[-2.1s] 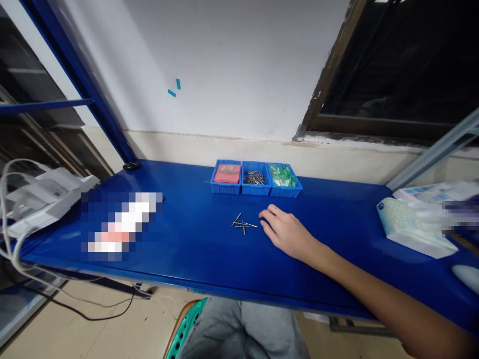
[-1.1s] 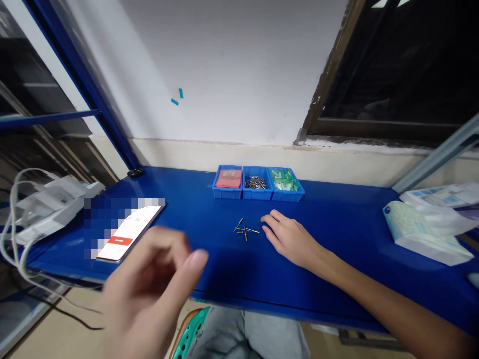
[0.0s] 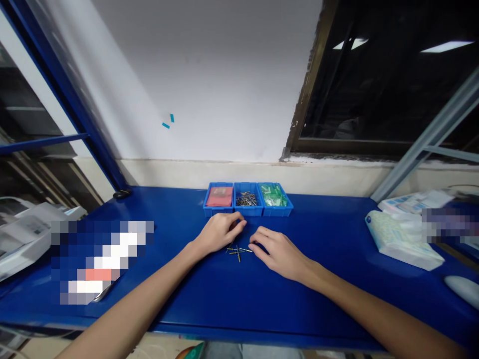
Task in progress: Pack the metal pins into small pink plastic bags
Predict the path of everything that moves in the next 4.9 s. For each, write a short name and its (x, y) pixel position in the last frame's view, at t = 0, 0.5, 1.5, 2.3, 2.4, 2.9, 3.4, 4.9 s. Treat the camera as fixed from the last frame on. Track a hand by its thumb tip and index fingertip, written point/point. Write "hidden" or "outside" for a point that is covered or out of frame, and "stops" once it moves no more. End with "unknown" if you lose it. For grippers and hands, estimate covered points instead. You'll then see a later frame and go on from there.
metal pin: (246, 250) (243, 250) (249, 236) (254, 227) (256, 227) (255, 227) (255, 231) (256, 224)
left hand: (244, 222)/(242, 226) (250, 218)/(248, 222) (251, 225)/(244, 232) (250, 227)/(252, 227) (251, 229)/(254, 226) (252, 229)/(258, 224) (254, 232)/(256, 229) (252, 229)/(261, 225)
right hand: (252, 245)/(252, 247) (250, 249)/(248, 248) (257, 236)/(255, 241) (260, 228)/(257, 233) (261, 227)/(257, 233) (259, 228)/(262, 240) (259, 228)/(263, 242) (258, 228)/(256, 229)

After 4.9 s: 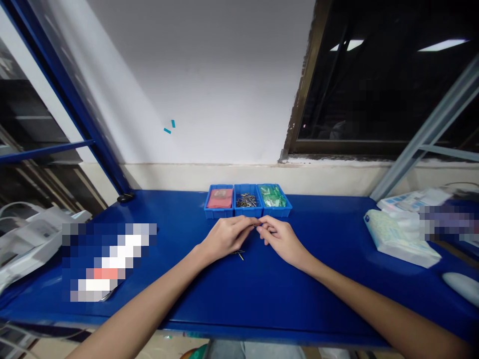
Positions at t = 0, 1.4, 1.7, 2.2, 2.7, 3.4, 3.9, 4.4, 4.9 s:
metal pin: (256, 225) hidden (256, 225) (255, 213) hidden hidden hidden hidden hidden
small bunch of metal pins: (239, 253) (239, 253) (239, 253) (239, 253) (239, 253) (239, 253) (237, 242) (240, 237) hidden
left hand: (252, 230)/(260, 226) (253, 232)/(254, 231) (251, 230)/(255, 230) (249, 221)/(253, 213) (240, 217)/(246, 207) (239, 237)/(244, 225) (235, 248)/(240, 242) (240, 243)/(246, 232) (250, 230)/(249, 231)
right hand: (258, 229)/(257, 230) (257, 234)/(259, 242) (260, 227)/(258, 228) (260, 215)/(260, 221) (251, 231)/(248, 229) (245, 251)/(244, 250) (248, 245)/(248, 248) (255, 237)/(253, 240) (256, 228)/(255, 233)

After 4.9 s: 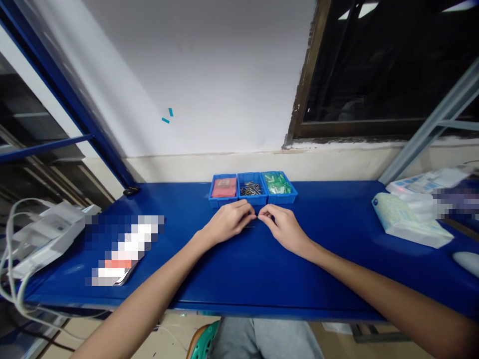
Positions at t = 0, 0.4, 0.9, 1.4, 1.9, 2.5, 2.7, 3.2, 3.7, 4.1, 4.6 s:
left hand: (255, 216)/(254, 217) (253, 211)/(254, 213) (257, 217)/(256, 212) (256, 217)/(256, 214) (257, 213)/(259, 210) (254, 214)/(257, 212) (253, 213)/(259, 212) (256, 215)/(260, 215) (256, 216)/(260, 213) stops

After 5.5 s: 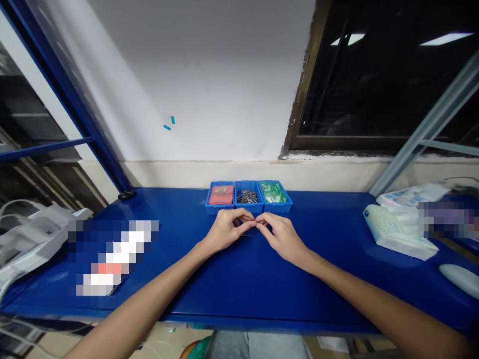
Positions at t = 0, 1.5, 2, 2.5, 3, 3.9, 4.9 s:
metal pin: (246, 235) (246, 235) (253, 227) (253, 227) (252, 222) (254, 217) (258, 217)
left hand: (256, 222)/(255, 221) (241, 223)/(243, 223) (248, 229)/(249, 229) (249, 227)/(250, 228) (245, 222)/(251, 218) (247, 220)/(252, 220) (253, 223)/(257, 219)
right hand: (259, 224)/(255, 225) (259, 232)/(257, 236) (260, 225)/(258, 229) (257, 227)/(255, 231) (258, 224)/(256, 228) (255, 220)/(254, 225) (256, 219)/(256, 222)

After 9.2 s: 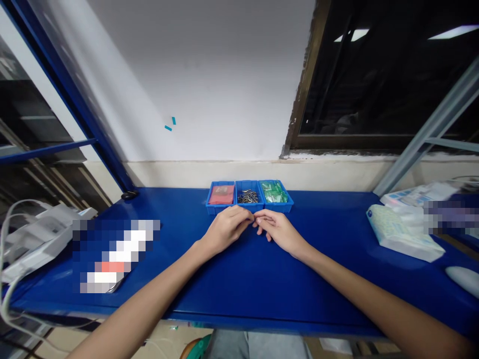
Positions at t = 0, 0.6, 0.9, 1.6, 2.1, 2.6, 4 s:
left hand: (250, 220)/(255, 222) (250, 221)/(256, 215) (253, 222)/(257, 220) (250, 223)/(255, 221) (251, 224)/(255, 222) (239, 209)/(242, 207) (248, 219)/(249, 220)
right hand: (255, 219)/(253, 220) (255, 221)/(255, 225) (254, 225)/(252, 226) (250, 226)/(255, 231) (256, 221)/(256, 224) (258, 194)/(255, 193) (257, 223)/(253, 222)

